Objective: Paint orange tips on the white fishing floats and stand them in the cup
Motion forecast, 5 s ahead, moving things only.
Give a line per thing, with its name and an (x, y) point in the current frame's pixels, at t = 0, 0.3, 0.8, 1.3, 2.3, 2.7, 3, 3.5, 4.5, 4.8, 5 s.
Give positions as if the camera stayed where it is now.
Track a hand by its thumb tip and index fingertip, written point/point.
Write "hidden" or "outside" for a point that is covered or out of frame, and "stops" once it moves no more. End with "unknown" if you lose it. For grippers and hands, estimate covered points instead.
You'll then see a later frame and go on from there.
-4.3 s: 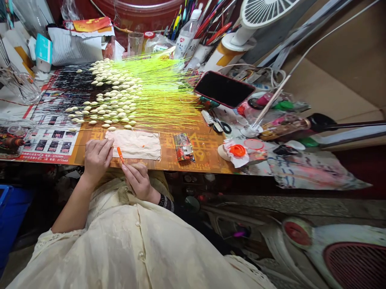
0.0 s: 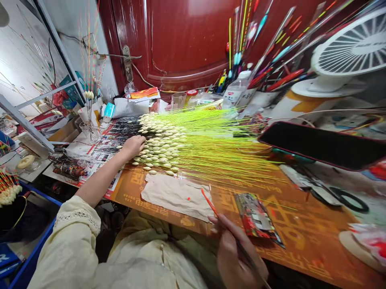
orange-tipped paintbrush: (228, 230) (229, 232) (230, 235) (220, 226) (258, 234) (245, 231) (244, 229) (249, 215) outside hidden hidden
white fishing float with yellow stem: hidden hidden (148, 167) (136, 181) (155, 192) (155, 195) (156, 194) (148, 191) (158, 183) (161, 184) (166, 184)
left hand: (144, 143)/(144, 144) (151, 150)/(151, 151) (169, 154)/(171, 154) (179, 203)/(183, 197) (112, 184)/(121, 178) (115, 186)/(122, 182) (115, 185)/(122, 182) (109, 182)/(119, 174) (232, 202)/(239, 198) (231, 201)/(240, 195) (230, 200)/(241, 194)
right hand: (220, 231)/(218, 218) (221, 232)/(218, 218) (226, 240)/(226, 224) (209, 229)/(215, 218) (246, 238)/(259, 221) (231, 232)/(244, 217) (234, 234)/(242, 217) (247, 228)/(248, 207) outside/(381, 245) unknown

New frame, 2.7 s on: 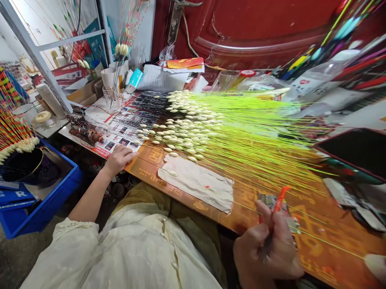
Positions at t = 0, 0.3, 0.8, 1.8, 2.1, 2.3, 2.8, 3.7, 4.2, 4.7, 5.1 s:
orange-tipped paintbrush: (271, 223) (273, 221) (284, 211) outside hidden hidden outside hidden hidden outside (367, 277)
white fishing float with yellow stem: (172, 173) (172, 172) (165, 168) (185, 162) (189, 163) (195, 164) (213, 164) (215, 164) (215, 164) (194, 165) (197, 165)
left hand: (131, 156)/(138, 154) (131, 155)/(138, 154) (127, 151)/(138, 145) (263, 196)/(274, 193) (260, 194)/(275, 191) (258, 193)/(278, 190) (260, 192)/(277, 189) (257, 192)/(279, 189) (257, 192)/(279, 190) (256, 192)/(266, 189) (257, 191)/(264, 190)
right hand: (251, 220)/(279, 211) (255, 223)/(279, 212) (275, 222)/(287, 204) outside unknown

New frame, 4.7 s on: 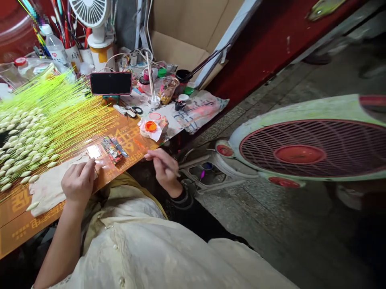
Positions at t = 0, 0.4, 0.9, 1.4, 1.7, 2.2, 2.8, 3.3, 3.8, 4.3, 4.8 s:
orange-tipped paintbrush: (162, 162) (136, 164) (134, 163) (131, 165) (130, 165) (131, 163) (136, 162) (136, 162) (136, 162) (127, 176) (122, 173)
right hand: (157, 158)/(148, 152) (137, 169)/(132, 162) (135, 168)/(133, 159) (131, 171)/(126, 162) (130, 171)/(126, 163) (132, 170)/(128, 161) (135, 166)/(132, 157) (136, 167)/(131, 159) (135, 167)/(131, 158) (128, 180)/(123, 173) (123, 179)/(118, 172)

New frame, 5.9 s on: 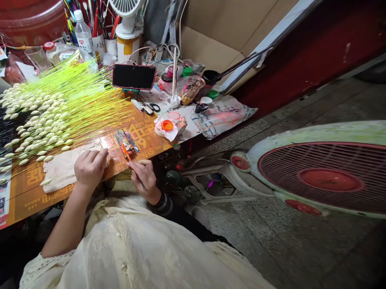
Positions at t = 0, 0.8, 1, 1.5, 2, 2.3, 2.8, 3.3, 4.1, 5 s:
orange-tipped paintbrush: (132, 165) (121, 169) (121, 169) (124, 168) (116, 174) (113, 176) (112, 175) (113, 176) (106, 178) (100, 183)
left hand: (106, 155)/(108, 151) (105, 156)/(107, 153) (105, 156)/(107, 153) (105, 156)/(107, 153) (85, 168)/(90, 162) (78, 173)/(82, 166) stops
right hand: (132, 173)/(130, 163) (124, 178)/(118, 169) (124, 177)/(118, 168) (126, 177)/(121, 167) (122, 185)/(113, 176) (118, 185)/(110, 177) (116, 184)/(109, 175) (117, 185)/(110, 177) (112, 188)/(102, 179) (106, 192)/(94, 187)

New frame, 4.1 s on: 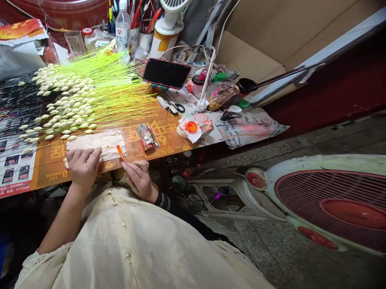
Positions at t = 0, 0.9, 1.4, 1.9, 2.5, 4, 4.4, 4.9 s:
orange-tipped paintbrush: (125, 163) (118, 167) (118, 166) (119, 168) (115, 170) stops
white fishing float with yellow stem: (67, 159) (67, 160) (67, 160) (66, 161) (59, 159) stops
left hand: (99, 154)/(103, 149) (99, 155)/(102, 150) (99, 155)/(102, 150) (96, 156)/(100, 150) (84, 159)/(87, 151) (86, 160)/(88, 152) stops
right hand: (127, 174)/(122, 163) (121, 177)/(113, 169) (121, 176)/(114, 167) (121, 179)/(115, 169) (116, 180)/(109, 174) (120, 182)/(112, 174) stops

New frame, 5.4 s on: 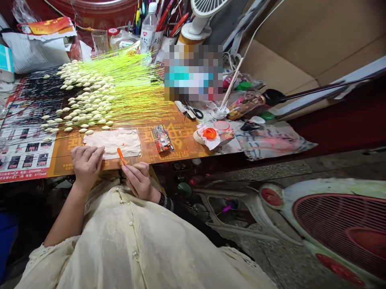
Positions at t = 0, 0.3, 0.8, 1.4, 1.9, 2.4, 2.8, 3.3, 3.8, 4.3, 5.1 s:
orange-tipped paintbrush: (125, 166) (125, 165) (125, 165) (126, 168) (119, 168) (118, 167) (118, 167) (118, 170) (111, 169) (110, 168) (110, 172)
white fishing float with yellow stem: (78, 153) (79, 153) (78, 153) (78, 153) (79, 154) (79, 154) (79, 154) (74, 155) (72, 155) stops
left hand: (102, 154)/(105, 148) (101, 154)/(105, 148) (102, 153)/(105, 148) (102, 154)/(105, 148) (103, 154)/(106, 149) (102, 155)/(105, 148) (102, 155)/(105, 148) (97, 155)/(101, 149) (94, 156)/(97, 149) (94, 156)/(96, 149) (91, 157)/(93, 149)
right hand: (127, 177)/(122, 167) (125, 177)/(120, 167) (126, 176)/(121, 166) (129, 179)/(123, 169) (122, 178)/(114, 170) (119, 178)/(113, 168) (120, 177)/(113, 168) (120, 180)/(113, 174) (114, 179)/(105, 171) (114, 179)/(105, 170) (114, 182)/(104, 175)

